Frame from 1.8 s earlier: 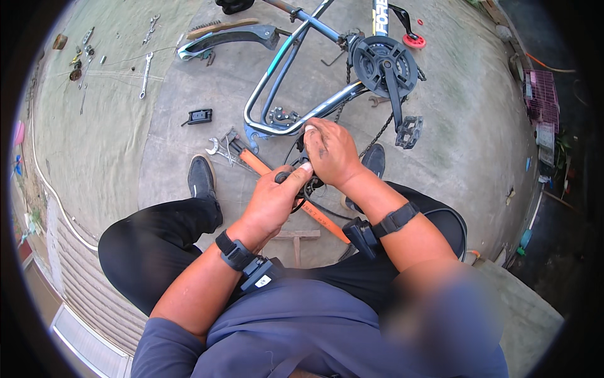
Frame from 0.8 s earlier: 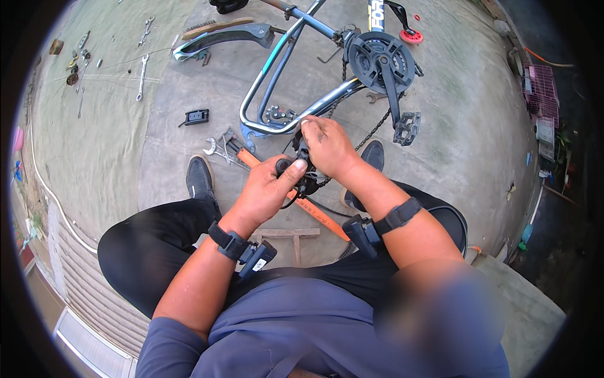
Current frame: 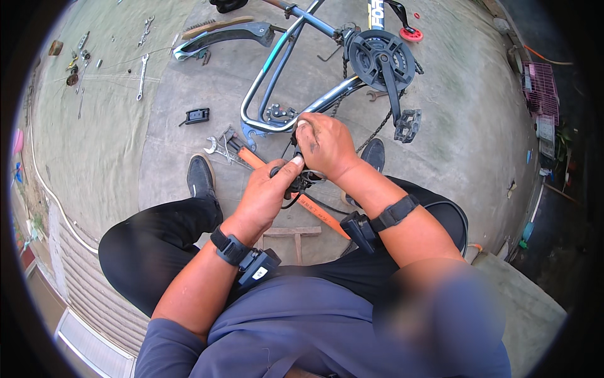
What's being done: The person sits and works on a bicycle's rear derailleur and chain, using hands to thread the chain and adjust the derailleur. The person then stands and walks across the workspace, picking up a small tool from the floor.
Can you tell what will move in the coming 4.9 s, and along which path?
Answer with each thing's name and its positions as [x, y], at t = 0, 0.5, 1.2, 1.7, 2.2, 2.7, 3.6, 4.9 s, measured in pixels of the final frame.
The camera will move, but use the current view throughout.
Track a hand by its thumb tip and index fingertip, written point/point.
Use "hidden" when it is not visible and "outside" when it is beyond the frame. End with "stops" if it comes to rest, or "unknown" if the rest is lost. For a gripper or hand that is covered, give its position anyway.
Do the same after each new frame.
black rear derailleur: [298, 173] [301, 168] [299, 174] [303, 169] [299, 175] [296, 176] [333, 145] [339, 143]
bicycle chain: [376, 133] [376, 131] [376, 134] [377, 132] [378, 135] [377, 134] [384, 115] [344, 121]
left hand: [297, 159]/[300, 179] [302, 158]/[298, 177] [295, 158]/[299, 178] [302, 159]/[301, 174] [291, 161]/[300, 176] [290, 160]/[299, 174] [324, 185]/[313, 170] [319, 178]/[315, 160]
right hand: [298, 126]/[299, 124] [300, 122]/[301, 132] [298, 128]/[298, 128] [301, 121]/[302, 136] [296, 130]/[300, 135] [296, 128]/[296, 128] [342, 103]/[327, 113] [331, 157]/[354, 111]

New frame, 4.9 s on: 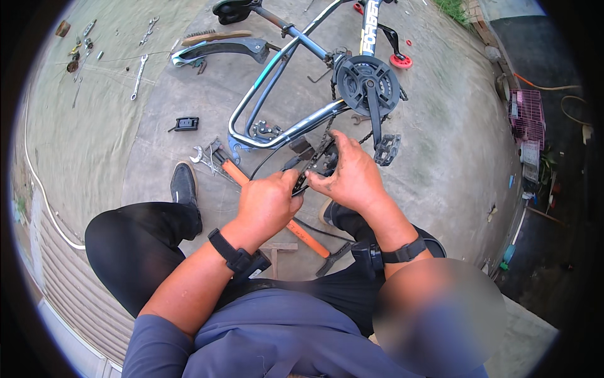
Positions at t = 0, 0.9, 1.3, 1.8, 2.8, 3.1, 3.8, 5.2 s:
black rear derailleur: [320, 163] [328, 154] [329, 154] [329, 152] [322, 149] [318, 152] [301, 126] [308, 117]
bicycle chain: [326, 142] [303, 143] [303, 144] [299, 144] [307, 152] [308, 147] [302, 152] [296, 149]
left hand: [298, 195]/[295, 178] [286, 182]/[285, 155] [285, 181]/[285, 154] [277, 176]/[279, 149] [287, 186]/[285, 158] [294, 192]/[292, 161] [269, 153]/[268, 129] [270, 142]/[269, 131]
right hand: [311, 175]/[336, 133] [324, 179]/[331, 117] [326, 180]/[332, 117] [325, 180]/[328, 117] [312, 162]/[329, 120] [303, 170]/[324, 114] [312, 130]/[323, 103] [321, 131]/[328, 101]

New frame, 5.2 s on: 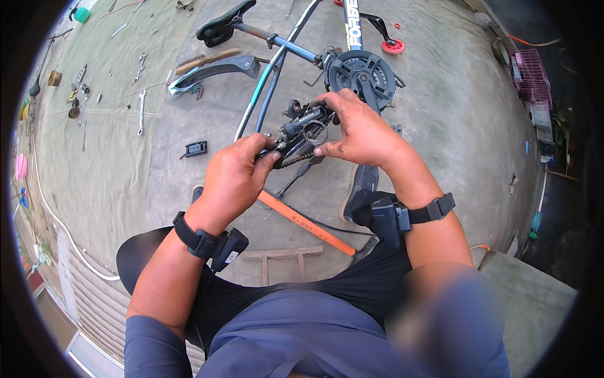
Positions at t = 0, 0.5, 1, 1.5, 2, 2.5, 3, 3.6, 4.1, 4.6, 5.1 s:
black rear derailleur: [304, 127] [300, 125] [290, 115] [285, 115] [283, 115] stops
left hand: [273, 157]/[269, 147] [266, 151]/[259, 145] [259, 140]/[251, 129] stops
right hand: [320, 137]/[321, 106] [314, 132]/[312, 108] [301, 116]/[306, 101] [295, 118]/[301, 103] [298, 116]/[301, 103] [297, 117]/[301, 104] [296, 117]/[300, 104] [292, 116]/[298, 107] stops

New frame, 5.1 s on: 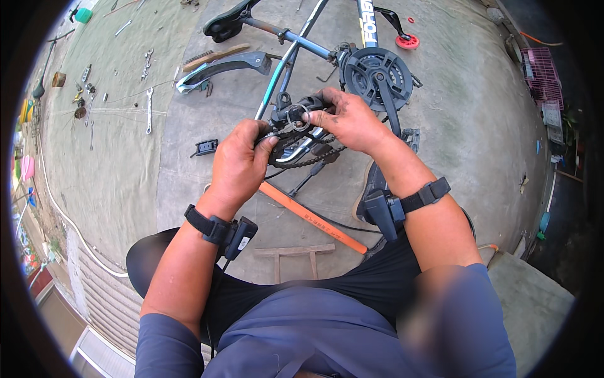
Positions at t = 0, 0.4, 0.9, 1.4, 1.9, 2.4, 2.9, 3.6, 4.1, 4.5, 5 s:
black rear derailleur: [294, 115] [295, 115] [295, 114] [296, 113] [294, 114] [294, 113] [294, 112] [291, 113] [294, 114] [303, 119] [307, 124]
bicycle chain: [316, 161] [315, 162] [315, 161] [316, 160] [316, 161] [315, 160] [315, 159] [314, 161] [318, 152] [320, 151] [331, 149]
left hand: [272, 140]/[266, 131] [272, 137]/[266, 134] [273, 138]/[267, 133] [273, 138]/[267, 129] [271, 137]/[268, 131] [271, 136]/[267, 131] [271, 135]/[267, 127] [270, 131]/[265, 133] [273, 137]/[266, 134] [279, 144]/[269, 138] [284, 149]/[275, 141]
right hand: [305, 118]/[311, 109] [305, 117]/[312, 109] [304, 118]/[309, 107] [306, 116]/[309, 105] [305, 117]/[311, 105] [305, 117]/[310, 107] [306, 116]/[312, 107] [302, 115]/[309, 107] [305, 115]/[303, 97] [306, 131]/[307, 101] [326, 124]/[316, 107]

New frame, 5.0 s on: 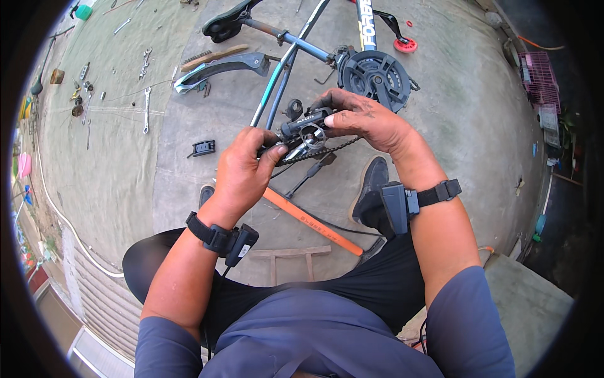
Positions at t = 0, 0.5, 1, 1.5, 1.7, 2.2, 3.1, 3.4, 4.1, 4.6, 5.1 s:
black rear derailleur: [305, 127] [311, 141] [301, 136] [291, 153] [288, 169] [284, 173] [277, 175] [278, 174] [273, 179] stops
bicycle chain: [328, 151] [330, 154] [323, 158] [363, 132] [357, 136] [352, 138] stops
left hand: [282, 151]/[273, 143] [293, 162]/[286, 150] [282, 141]/[266, 129] [268, 153]/[278, 154] [267, 166]/[274, 169] [266, 168]/[273, 173] [260, 171]/[266, 176] [261, 172]/[268, 174] [260, 174]/[263, 177] stops
right hand: [324, 127]/[314, 110] [306, 130]/[314, 128] [305, 151]/[315, 119] [291, 170]/[303, 144] [288, 185]/[294, 160] [287, 187]/[290, 164] [281, 192]/[285, 168] [281, 192]/[286, 170] [279, 195]/[286, 176] stops

